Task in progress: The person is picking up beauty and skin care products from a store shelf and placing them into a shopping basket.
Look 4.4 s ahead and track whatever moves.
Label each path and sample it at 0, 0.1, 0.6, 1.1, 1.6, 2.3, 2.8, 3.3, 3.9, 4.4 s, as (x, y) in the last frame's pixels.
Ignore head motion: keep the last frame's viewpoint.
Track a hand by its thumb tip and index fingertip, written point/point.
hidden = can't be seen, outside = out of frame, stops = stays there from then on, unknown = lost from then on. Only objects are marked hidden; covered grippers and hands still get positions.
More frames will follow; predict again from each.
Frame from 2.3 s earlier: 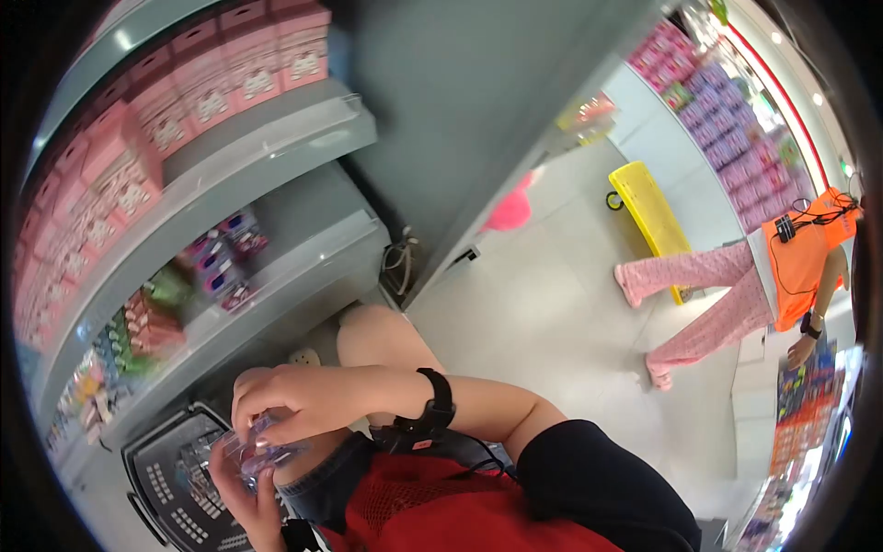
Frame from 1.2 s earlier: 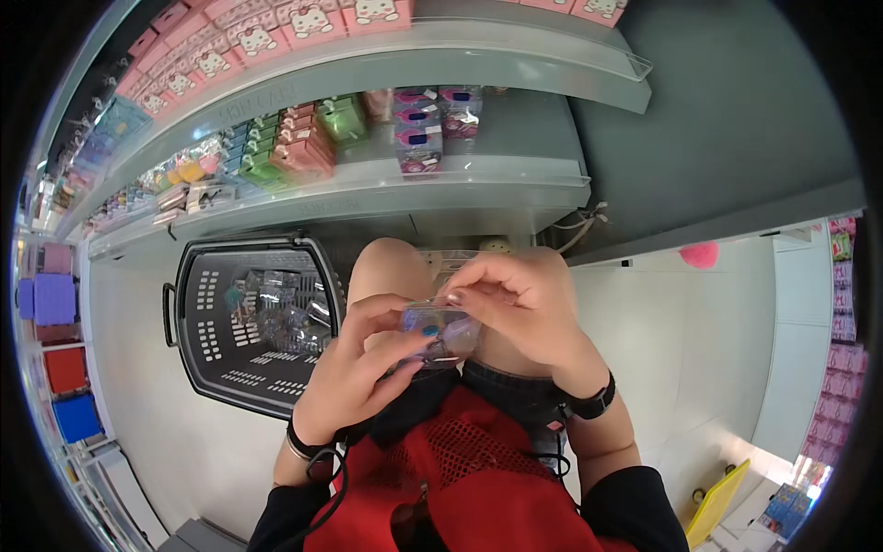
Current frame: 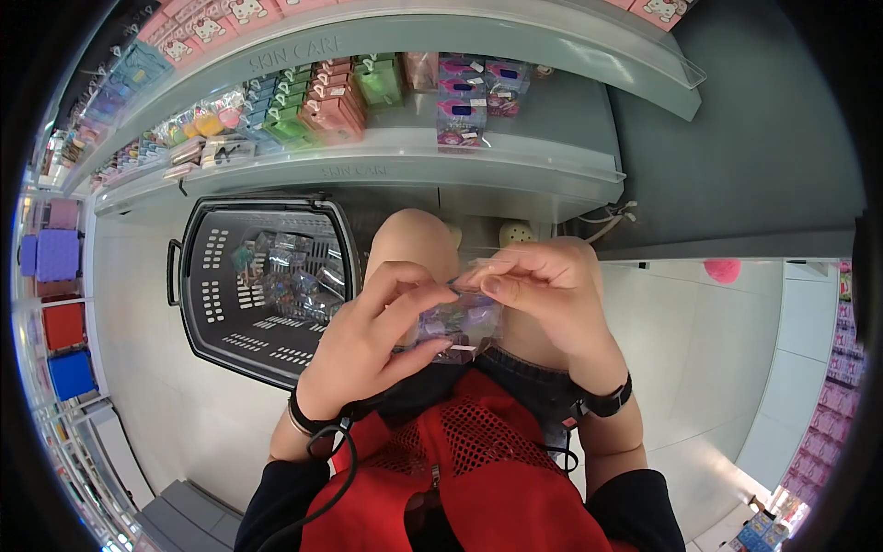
clear box with purple eyelash curler: (457, 324) (454, 321) (449, 334) (462, 311) (453, 320) (454, 336) (461, 337) (449, 324) (547, 217) (578, 97)
left hand: (440, 339)/(449, 295) (437, 332)/(446, 285) (442, 331)/(446, 287) (449, 334)/(449, 292) (453, 344)/(429, 292) (453, 367)/(428, 337) (461, 375)/(439, 343) (452, 363)/(414, 315) (375, 276)/(358, 212) (340, 270)/(336, 245)
right hand: (488, 283)/(477, 273) (482, 285)/(471, 267) (486, 287)/(473, 268) (497, 335)/(464, 280) (499, 332)/(467, 303) (484, 357)/(498, 320) (497, 337)/(502, 329) (476, 343)/(482, 328) (612, 166)/(613, 152) (589, 83)/(601, 74)

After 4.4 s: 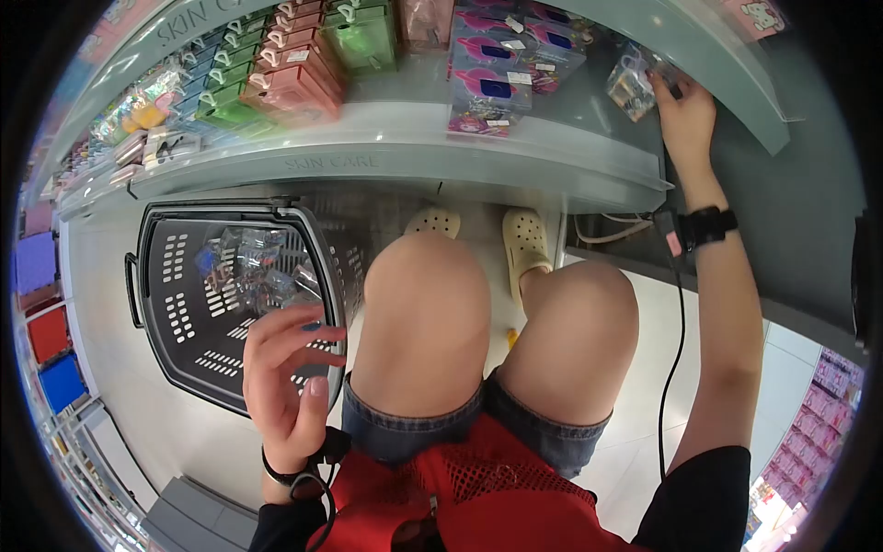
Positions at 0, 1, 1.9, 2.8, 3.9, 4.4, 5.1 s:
clear box with purple eyelash curler: (633, 83) (610, 39) hidden hidden hidden hidden hidden
clear box with purple eyelash curler: hidden hidden (269, 300) (258, 282) (456, 193) (679, 107) (639, 62)
left hand: (317, 378)/(304, 326) (232, 320)/(217, 291) (278, 309)/(276, 311) (250, 289)/(251, 264) (300, 289)/(309, 239) (290, 289)/(280, 285) (299, 294)/(289, 285)
right hand: (652, 70)/(665, 61) (635, 40)/(643, 27) (688, 190)/(681, 168) (607, 226)/(596, 174) (513, 227)/(504, 163) (693, 104)/(707, 92) (662, 58)/(667, 48)

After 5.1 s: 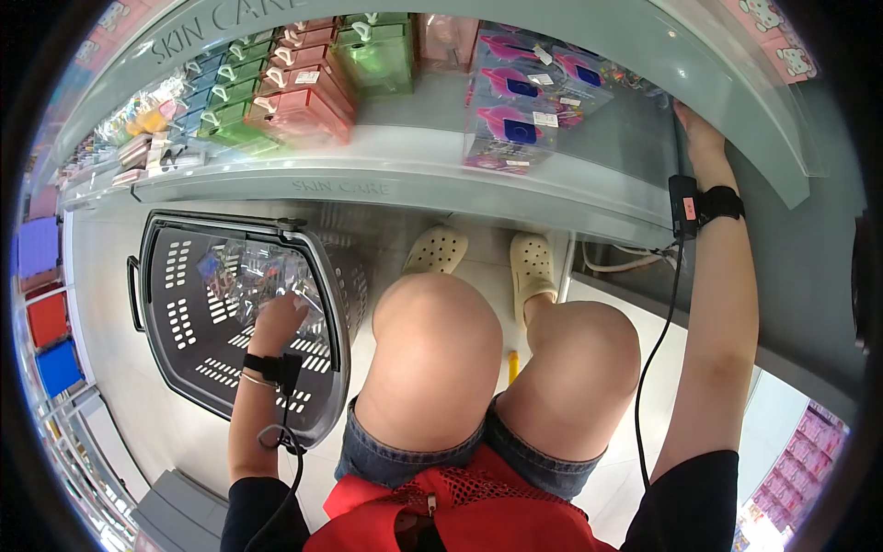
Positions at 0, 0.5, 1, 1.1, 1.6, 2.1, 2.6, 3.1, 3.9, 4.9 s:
clear box with pink eyelash curler: hidden (310, 289) (311, 278) (303, 276) (227, 322) (514, 305) (650, 129) (621, 82) hidden hidden
clear box with pink eyelash curler: hidden hidden hidden hidden hidden hidden hidden hidden (323, 300) (300, 364)
left hand: (303, 306)/(293, 295) (328, 303)/(303, 282) (315, 292)/(289, 273) (304, 291)/(278, 270) (211, 378)/(196, 281) (391, 474)/(384, 288) (247, 292)/(265, 265) (232, 287)/(246, 276) (321, 300)/(333, 288) (294, 422)/(281, 325)
right hand: (683, 89)/(688, 78) (696, 140)/(703, 128) (696, 211)/(717, 183) (695, 213)/(713, 183) (612, 297)/(639, 200) (546, 338)/(570, 240) (654, 137)/(665, 117) (619, 84)/(623, 62) (653, 209)/(659, 163) (535, 391)/(546, 282)

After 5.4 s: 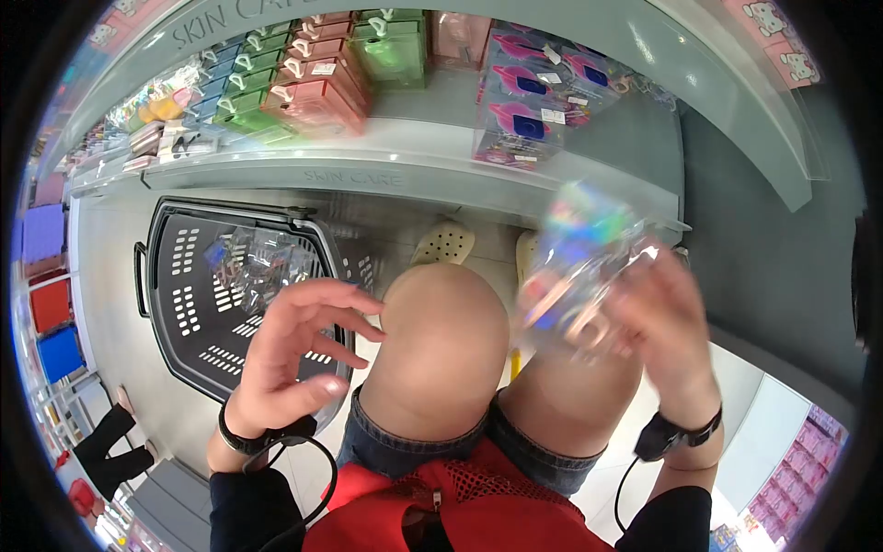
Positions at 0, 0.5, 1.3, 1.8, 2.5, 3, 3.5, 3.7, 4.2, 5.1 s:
clear box with pink eyelash curler: (582, 273) (633, 108) (625, 82) (625, 82) (625, 82) (625, 82) (625, 82) hidden hidden hidden
clear box with pink eyelash curler: hidden hidden hidden (242, 288) (244, 293) (357, 398) (644, 145) (627, 119) (630, 122) (624, 117)
left hand: (341, 377)/(337, 282) (296, 335)/(307, 285) (241, 288)/(237, 269) (249, 300)/(238, 290) (201, 313)/(201, 314) (320, 430)/(307, 415) (280, 342)/(282, 323) (283, 334)/(285, 317) (266, 311)/(261, 292) (243, 331)/(240, 325)
right hand: (634, 269)/(623, 228) (636, 123)/(649, 114) (648, 119)/(649, 111) (665, 216)/(665, 172) (550, 294)/(559, 205) (481, 359)/(461, 324) (653, 162)/(668, 142) (631, 142)/(644, 128) (634, 152)/(653, 134) (565, 293)/(554, 299)

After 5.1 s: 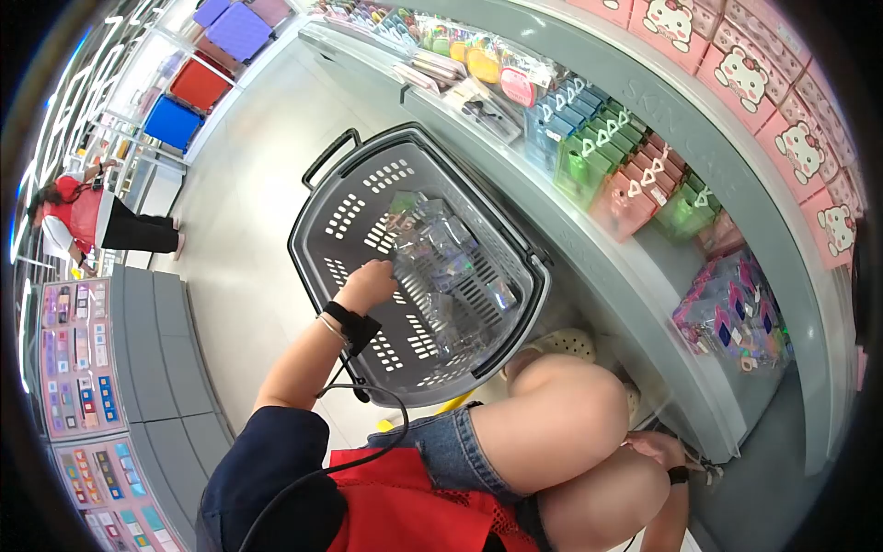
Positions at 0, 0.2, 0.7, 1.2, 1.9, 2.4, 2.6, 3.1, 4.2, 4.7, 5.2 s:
clear box with pink eyelash curler: hidden hidden hidden (399, 248) (408, 244) (414, 254) (412, 254) (526, 366) (752, 364) (754, 367) (746, 365)
left hand: (389, 279)/(388, 272) (396, 277)/(392, 270) (403, 263)/(399, 250) (398, 262)/(391, 242) (409, 250)/(406, 244) (411, 255)/(408, 254) (404, 251)/(403, 248) (496, 321)/(507, 298) (727, 396)/(742, 375) (729, 395)/(743, 373) (724, 391)/(741, 367)
right hand: (631, 447)/(618, 446) (638, 447)/(626, 442) (723, 486)/(712, 488) (545, 328)/(541, 329) (540, 318)/(532, 321) (530, 326)/(521, 327) (531, 327)/(523, 327) (580, 385)/(620, 313) (744, 386)/(765, 378) (747, 384)/(765, 374) (735, 410)/(753, 406)

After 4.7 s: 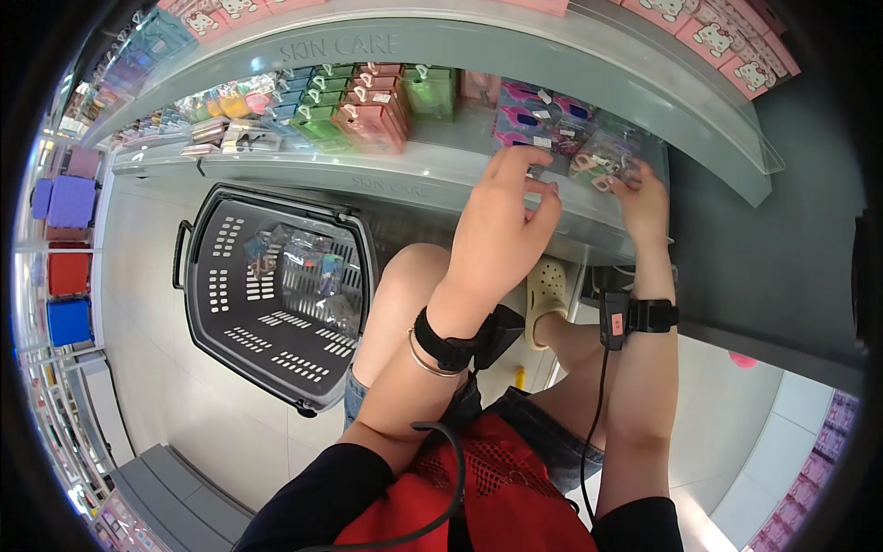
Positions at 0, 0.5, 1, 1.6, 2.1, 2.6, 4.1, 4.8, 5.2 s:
clear box with white label back: hidden hidden hidden (249, 256) (261, 256) (290, 269) (280, 271) stops
left hand: (549, 188)/(547, 160) (539, 188)/(536, 156) (244, 188)/(243, 177) (250, 259)/(242, 246) (261, 262)/(254, 252) (278, 281)/(273, 275) (326, 291)/(314, 291) (312, 283)/(308, 266) (320, 275)/(310, 269)
right hand: (613, 175)/(628, 155) (619, 204)/(640, 189) (517, 205)/(524, 204) (422, 221)/(414, 213) (425, 226)/(414, 225) (428, 227)/(417, 227) stops

